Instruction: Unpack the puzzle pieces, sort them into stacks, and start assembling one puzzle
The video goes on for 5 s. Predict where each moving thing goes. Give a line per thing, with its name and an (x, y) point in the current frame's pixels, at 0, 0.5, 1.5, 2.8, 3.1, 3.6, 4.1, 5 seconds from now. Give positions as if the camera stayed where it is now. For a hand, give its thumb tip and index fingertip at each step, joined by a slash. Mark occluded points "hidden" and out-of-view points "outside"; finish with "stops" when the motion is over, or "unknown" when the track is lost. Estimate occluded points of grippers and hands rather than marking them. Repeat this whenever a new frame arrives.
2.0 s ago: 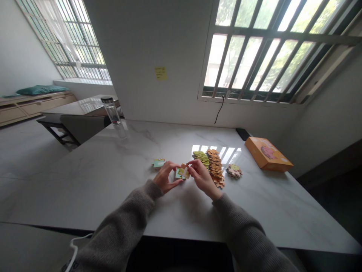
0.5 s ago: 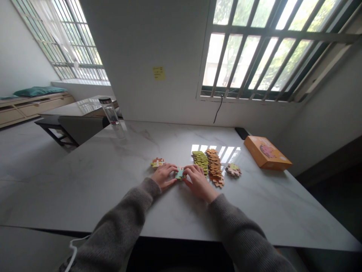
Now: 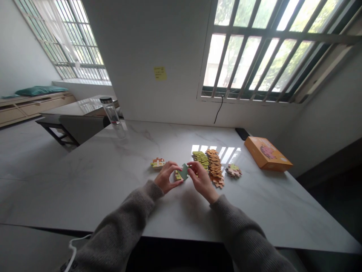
mint green puzzle piece: (184, 172) (180, 172) (158, 162) stops
lime puzzle piece with pink tab: (178, 176) (179, 176) (181, 176) (172, 163) (160, 161) (160, 161) (169, 162) (233, 169)
left hand: (182, 179)/(181, 171) (176, 178)/(175, 173) (178, 181)/(179, 175) (169, 170)/(169, 166) (156, 165)/(155, 162) (155, 166)/(154, 163) (168, 168)/(164, 163) (179, 182)/(181, 173)
right hand: (189, 168)/(188, 165) (189, 169)/(188, 163) (184, 179)/(181, 175) (190, 170)/(187, 164) (185, 178)/(180, 178) (184, 180)/(181, 176) (184, 176)/(182, 170) (236, 172)/(237, 170)

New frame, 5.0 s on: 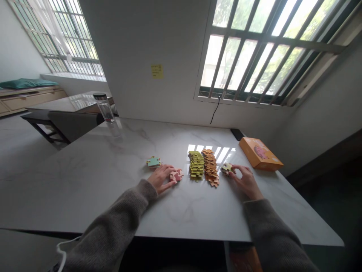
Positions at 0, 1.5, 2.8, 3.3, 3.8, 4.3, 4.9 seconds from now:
pink and red puzzle piece: (176, 175) (179, 171) (228, 167) stops
right hand: (230, 172)/(231, 169) (182, 170)/(187, 171) (232, 171)/(231, 169) (196, 175)/(192, 173) (178, 179)/(177, 177) (182, 171)/(179, 164) (183, 172)/(182, 169)

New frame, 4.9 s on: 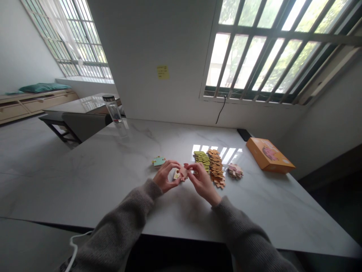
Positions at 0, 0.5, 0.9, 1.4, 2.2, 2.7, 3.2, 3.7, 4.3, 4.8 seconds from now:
pale pink puzzle piece: (183, 173) (188, 173) (233, 169) stops
cream and brown puzzle piece: (176, 175) (176, 175) (176, 175) (182, 172) (183, 176) (161, 160) (158, 161) (158, 161) (158, 161) hidden
mint and white puzzle piece: hidden hidden hidden hidden hidden (179, 174) (180, 178) (180, 170) (185, 179) (160, 160)
left hand: (179, 177)/(180, 169) (180, 181)/(183, 170) (176, 180)/(180, 174) (180, 179)/(179, 171) (180, 180)/(180, 174) (156, 163)/(156, 160) (178, 182)/(181, 177) (178, 178)/(178, 169) (183, 184)/(184, 180) (157, 163)/(155, 159)
right hand: (188, 172)/(188, 169) (194, 177)/(191, 174) (236, 171)/(234, 168) (226, 168)/(223, 167) (188, 174)/(189, 166) (187, 180)/(183, 174) (184, 181)/(184, 174) (187, 173)/(187, 165) (186, 175)/(185, 165) (190, 176)/(186, 167)

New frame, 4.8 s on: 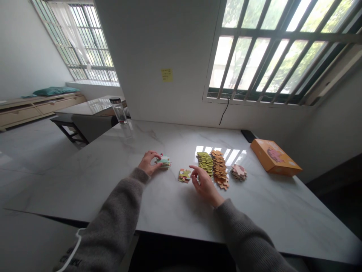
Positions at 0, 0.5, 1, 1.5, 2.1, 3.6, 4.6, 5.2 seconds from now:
lime green patterned puzzle piece: (184, 175) (184, 175) (184, 175) (184, 175) (184, 175) (182, 176) (187, 172) (163, 157)
left hand: (161, 163)/(159, 160) (159, 166)/(155, 158) (158, 165)/(156, 163) (159, 167)/(157, 160) (158, 165)/(160, 158) (181, 181)/(185, 174) (182, 179)/(185, 173) (160, 162)/(160, 157)
right hand: (193, 176)/(189, 167) (183, 175)/(179, 168) (165, 169)/(163, 153) (162, 168)/(162, 157) (163, 167)/(162, 159) (185, 179)/(187, 177) (190, 168)/(190, 161) (191, 170)/(189, 162)

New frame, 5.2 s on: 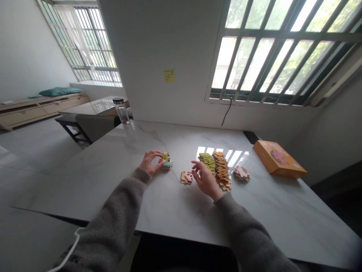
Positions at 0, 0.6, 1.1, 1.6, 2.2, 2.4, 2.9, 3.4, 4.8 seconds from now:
red, pink and green puzzle piece: (187, 177) (187, 177) (186, 178) (188, 170) (187, 178) (186, 178) (166, 158) stops
left hand: (162, 162)/(162, 158) (162, 164)/(163, 160) (182, 185)/(185, 178) (185, 175)/(183, 170) (182, 182)/(186, 172) (181, 181)/(186, 173) (163, 163)/(163, 156) (163, 165)/(164, 159) (187, 180)/(187, 171)
right hand: (194, 171)/(191, 163) (189, 177)/(186, 173) (190, 179)/(187, 175) (192, 169)/(192, 161) (191, 172)/(189, 164) (192, 171)/(190, 162) (195, 172)/(193, 160) (192, 176)/(186, 172) (192, 170)/(194, 161)

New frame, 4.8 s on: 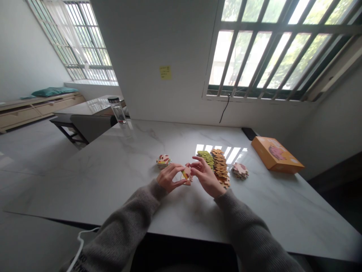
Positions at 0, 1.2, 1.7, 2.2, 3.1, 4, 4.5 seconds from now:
pink and yellow puzzle piece: (187, 174) (165, 159) (165, 159) (165, 160) (164, 159) hidden hidden
yellow and brown corner puzzle piece: hidden (186, 179) (186, 179) (186, 179) (187, 178) (175, 159) (165, 158)
left hand: (185, 179)/(185, 169) (161, 162)/(161, 158) (161, 163)/(161, 159) (162, 160)/(163, 156) (185, 183)/(184, 179) (172, 165)/(173, 159) (161, 161)/(162, 159)
right hand: (191, 169)/(193, 160) (192, 171)/(191, 160) (191, 172)/(190, 161) (188, 182)/(184, 172) (191, 174)/(187, 163) (197, 166)/(198, 156) (202, 162)/(203, 153)

